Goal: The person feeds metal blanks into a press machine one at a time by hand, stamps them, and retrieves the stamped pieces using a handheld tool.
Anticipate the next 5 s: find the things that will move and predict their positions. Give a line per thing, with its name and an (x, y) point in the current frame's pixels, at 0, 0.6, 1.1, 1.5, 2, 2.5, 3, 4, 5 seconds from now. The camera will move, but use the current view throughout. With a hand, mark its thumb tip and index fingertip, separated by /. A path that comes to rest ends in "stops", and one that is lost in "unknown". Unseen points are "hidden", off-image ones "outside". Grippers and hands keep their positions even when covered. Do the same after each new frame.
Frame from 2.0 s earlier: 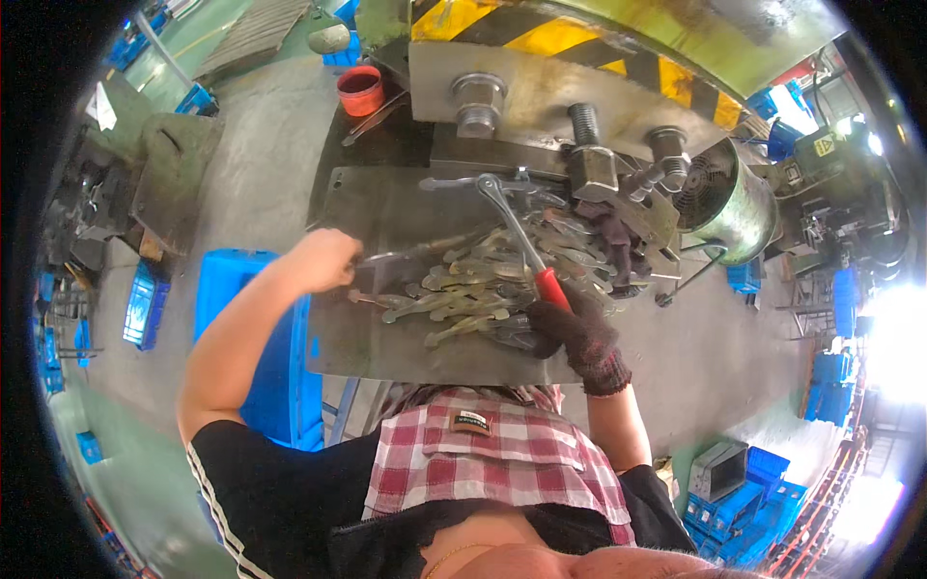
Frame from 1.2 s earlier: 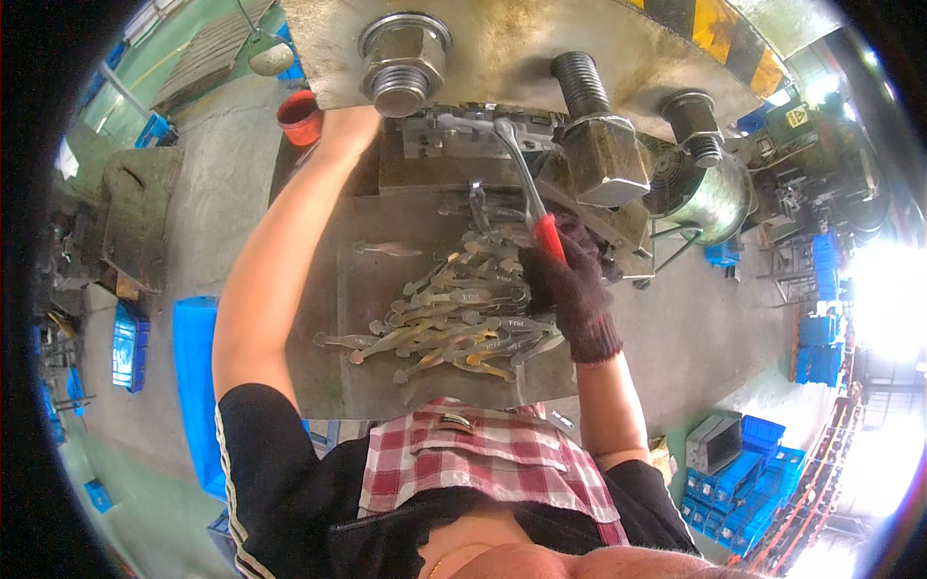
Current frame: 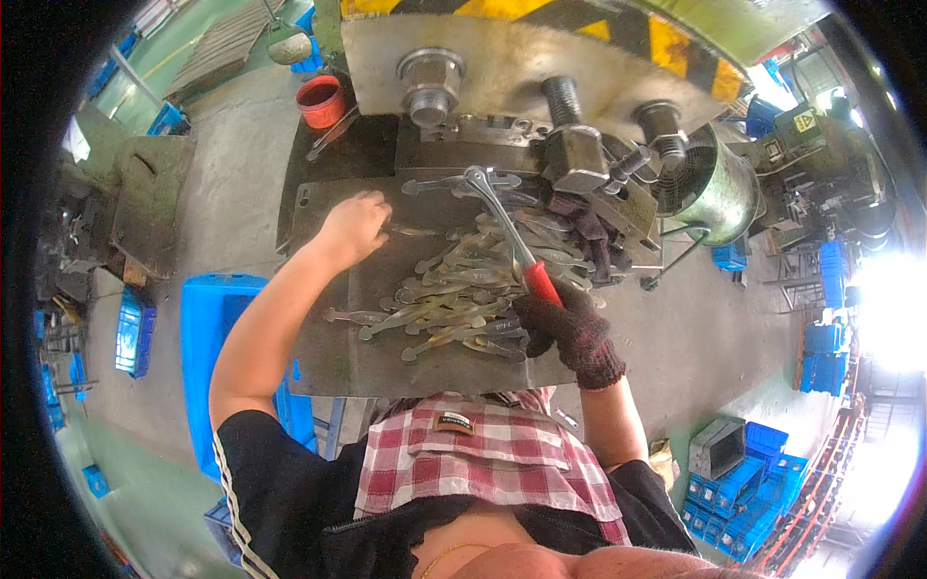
red-handled metal pickup tool: (514, 239) (557, 226) (536, 162) (526, 153) (477, 243) (524, 232) (560, 212) (508, 209) (551, 221)
flat metal blank: (458, 182) (511, 156) (494, 104) (479, 100) (468, 93) hidden hidden hidden hidden
flat metal blank: (413, 230) (436, 139) (401, 133) (373, 130) (404, 192) (457, 171) (490, 136) (486, 98) hidden
flat metal blank: hidden hidden hidden hidden hidden (377, 276) (465, 121) (408, 179) (507, 151)
flat metal blank: hidden hidden hidden hidden hidden hidden (441, 223) (441, 223) (421, 146)
left hand: (382, 236)/(377, 218) (400, 139)/(389, 152) (368, 86)/(374, 92) (336, 145)/(347, 164) (370, 191)/(369, 208) (349, 286)/(343, 272) (436, 115)/(424, 128) (374, 192)/(384, 204) (391, 146)/(385, 157)
right hand: (520, 303)/(519, 294) (556, 281)/(551, 269) (530, 205)/(533, 217) (516, 202)/(523, 213) (497, 307)/(494, 300) (530, 288)/(527, 282) (563, 268)/(553, 272) (521, 268)/(514, 267) (547, 274)/(544, 274)

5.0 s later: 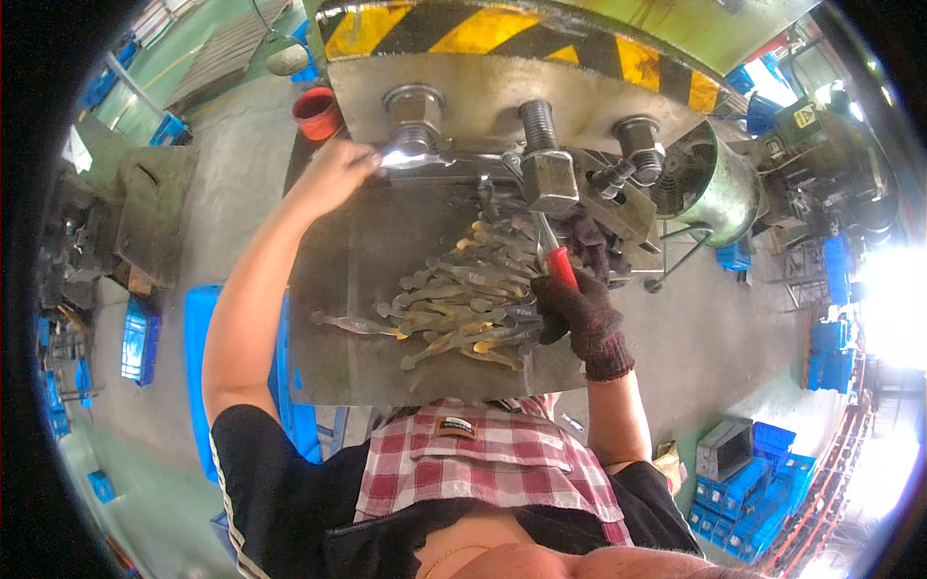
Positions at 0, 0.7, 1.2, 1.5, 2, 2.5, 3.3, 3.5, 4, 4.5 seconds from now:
red-handled metal pickup tool: (543, 229) (520, 156) (476, 244) (468, 263) (513, 237) (538, 210) (505, 153) (515, 206) (545, 234) (546, 241)
flat metal blank: (495, 161) (470, 106) (470, 104) (470, 104) hidden hidden hidden hidden hidden hidden
flat metal blank: (410, 158) (345, 113) (400, 190) (405, 221) (458, 188) (486, 151) (471, 101) (475, 105) (475, 105) hidden
flat metal blank: (358, 324) (358, 324) (358, 324) (358, 324) (334, 304) (445, 121) (383, 153) (395, 179) (491, 178) (489, 181)
flat metal blank: hidden hidden hidden hidden hidden hidden hidden hidden (459, 271) (395, 218)
left hand: (381, 159)/(376, 170) (327, 124)/(335, 131) (367, 201)/(370, 203) (368, 241)/(370, 212) (306, 306)/(301, 297) (417, 101)/(414, 94) (341, 181)/(339, 178) (353, 199)/(356, 180) (440, 268)/(437, 236) (361, 231)/(359, 227)
right hand: (541, 283)/(539, 282) (521, 205)/(527, 219) (505, 299)/(502, 302) (495, 318)/(490, 324) (520, 296)/(521, 296) (544, 266)/(541, 273) (496, 211)/(504, 219) (519, 258)/(515, 268) (551, 293)/(547, 299) (548, 291)/(545, 294)

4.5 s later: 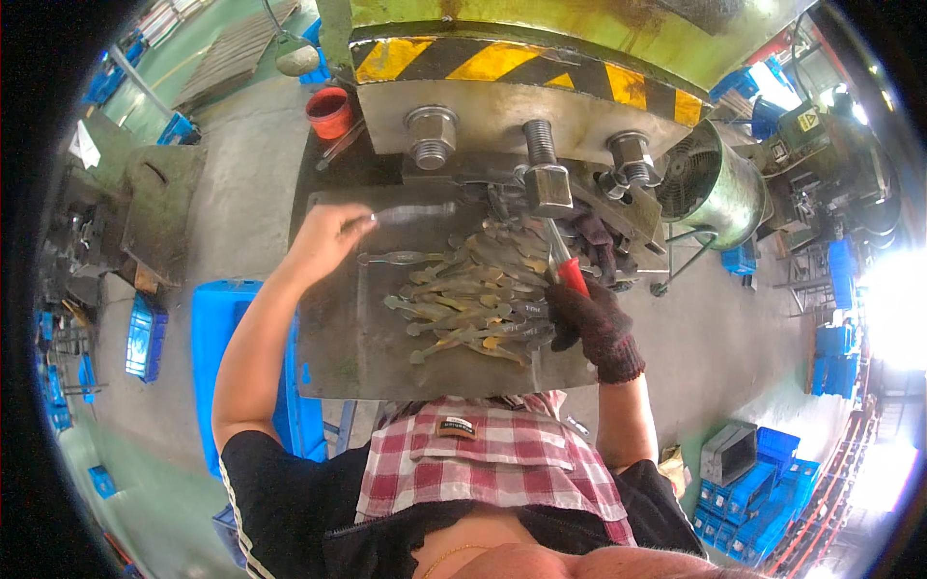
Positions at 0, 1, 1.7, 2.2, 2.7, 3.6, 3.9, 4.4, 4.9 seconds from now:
red-handled metal pickup tool: (555, 239) (523, 157) (504, 240) (542, 234) (552, 210) (511, 209) (482, 245) (528, 231) (558, 206)
flat metal blank: (500, 178) (481, 108) (486, 108) hidden hidden hidden hidden hidden hidden
flat metal blank: (407, 214) (371, 131) (440, 182) (490, 176) (495, 144) (481, 109) (481, 109) hidden hidden
flat metal blank: (403, 258) (403, 258) (403, 258) (375, 228) (460, 117) (405, 171) (429, 199) (474, 177) (503, 142)
flat metal blank: hidden hidden hidden hidden hidden hidden hidden (418, 235) (467, 119)
left hand: (373, 226)/(371, 222) (349, 145)/(345, 145) (381, 221)/(378, 192) (353, 234)/(343, 233) (443, 111)/(435, 103) (370, 187)/(367, 182) (392, 214)/(402, 191) (389, 257)/(383, 250) (433, 117)/(428, 110)
right hand: (556, 287)/(553, 292) (515, 204)/(522, 222) (518, 299)/(517, 288) (540, 291)/(540, 286) (562, 267)/(554, 275) (526, 266)/(526, 275) (509, 300)/(502, 307) (533, 288)/(533, 289) (560, 261)/(558, 255)

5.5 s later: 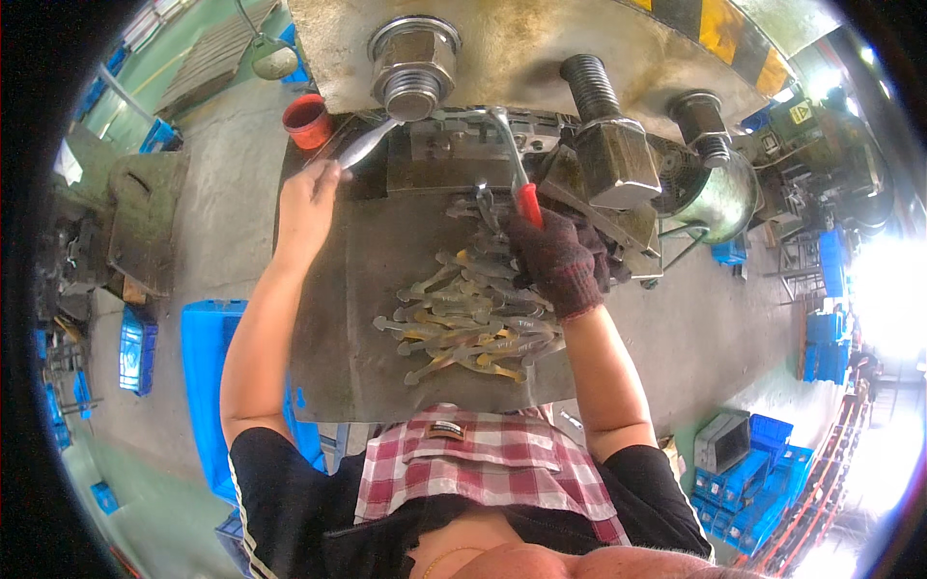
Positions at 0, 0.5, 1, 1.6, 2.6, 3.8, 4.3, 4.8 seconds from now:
red-handled metal pickup tool: (517, 168) (481, 259) (562, 258) (547, 222) (527, 183) (558, 249) (543, 200) (525, 162)
flat metal blank: (365, 143) (428, 204) (504, 186) (490, 156) (478, 115) hidden hidden hidden
flat metal blank: hidden hidden (476, 253) (453, 128) (382, 164) (507, 170) (486, 134) (471, 115)
flat metal blank: hidden hidden hidden hidden hidden (398, 171) (383, 161) (369, 151)
left hand: (339, 161)/(343, 172) (389, 204)/(394, 225) (443, 266)/(439, 245) (425, 123)/(420, 123) (350, 190)/(359, 203) (374, 181)/(372, 197) (394, 76)/(390, 77) (341, 172)/(351, 190)
right hand: (509, 218)/(515, 233) (503, 315)/(502, 313) (554, 304)/(552, 303) (553, 282)/(544, 285) (510, 245)/(515, 251) (561, 301)/(550, 290) (547, 255)/(544, 258) (528, 218)/(531, 217)

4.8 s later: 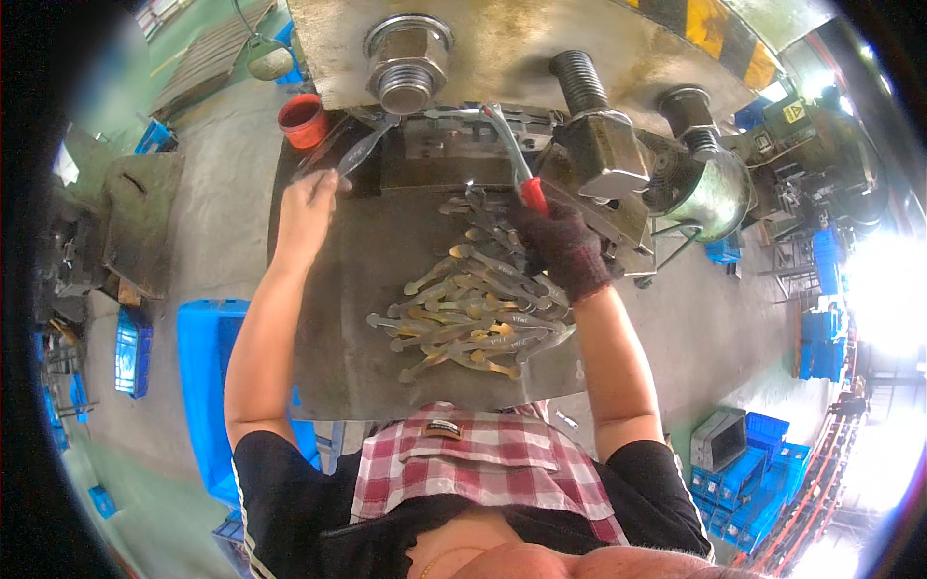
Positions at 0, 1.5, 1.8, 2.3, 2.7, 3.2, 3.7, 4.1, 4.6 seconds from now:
red-handled metal pickup tool: (517, 159) (616, 305) (600, 293) (595, 278) (600, 273) (598, 271) (598, 280) (604, 284) (611, 281)
flat metal blank: (362, 149) (588, 238) (572, 227) (563, 209) (574, 205) (573, 199) (576, 202) (584, 205) (590, 202)
pile of metal blanks: (463, 311) (501, 311) (492, 304) (457, 299) (480, 305) stops
left hand: (335, 170)/(345, 188) (529, 258)/(533, 229) (496, 257)/(509, 233) (360, 221)/(379, 197) (386, 201)/(396, 181) (394, 181)/(391, 168) (372, 79)/(368, 72) (339, 145)/(335, 125) (359, 111)/(351, 88)
right hand: (520, 215)/(523, 214) (608, 364)/(594, 363) (601, 352)/(585, 354) (592, 337)/(580, 344) (594, 334)/(583, 338) (595, 328)/(584, 333) (593, 337)/(582, 337) (594, 340)/(586, 346) (603, 343)/(594, 338)

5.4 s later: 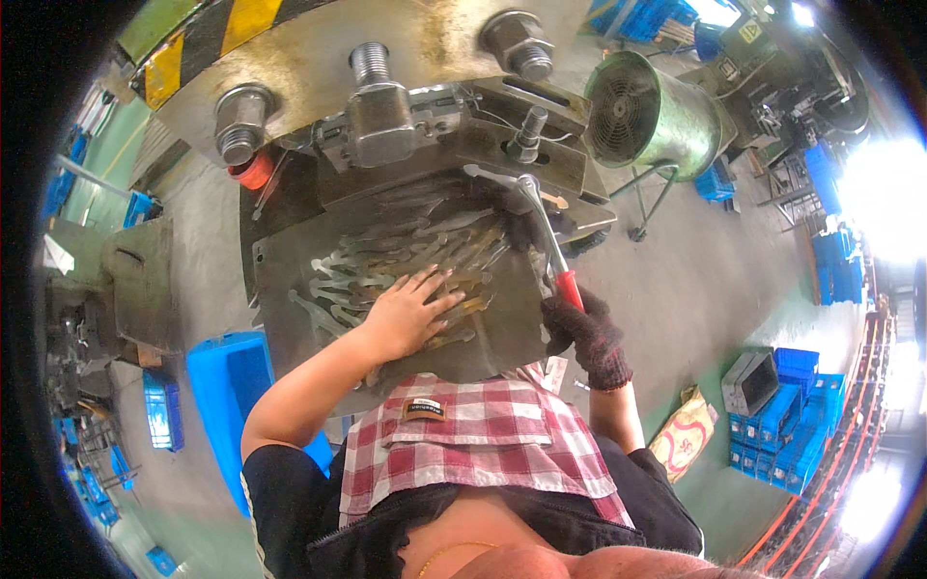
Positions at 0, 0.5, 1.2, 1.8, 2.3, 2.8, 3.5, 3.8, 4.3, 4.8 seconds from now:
red-handled metal pickup tool: (550, 243) (530, 228) (441, 150) (484, 195) (455, 267) (501, 260) (508, 238) (460, 170) (442, 150) (427, 245)
flat metal blank: (504, 181) (465, 167) (380, 123) (385, 113) (385, 113) hidden hidden hidden hidden hidden
flat metal blank: hidden (425, 180) (379, 212) (355, 223) (380, 237) (438, 219) (438, 191) (393, 127) (381, 116) (383, 115)
flat metal blank: hidden hidden hidden hidden hidden (410, 192) (379, 126) (313, 143) (310, 188) (368, 215)
pile of metal blanks: (413, 278) (367, 308) stops
left hand: (440, 315)/(456, 287) (398, 209)/(398, 197) (350, 223)/(346, 224) (318, 244)/(327, 252) (346, 235)/(353, 243) (384, 223)/(379, 208) (353, 127)/(347, 137) (291, 141)/(295, 149) (289, 223)/(304, 236) (344, 238)/(339, 223)
right hand: (553, 300)/(548, 299) (537, 290)/(533, 285) (464, 198)/(470, 196) (499, 252)/(496, 250) (484, 317)/(483, 301) (522, 318)/(519, 296) (527, 297)/(526, 274) (470, 226)/(475, 213) (452, 204)/(462, 202) (465, 289)/(460, 298)

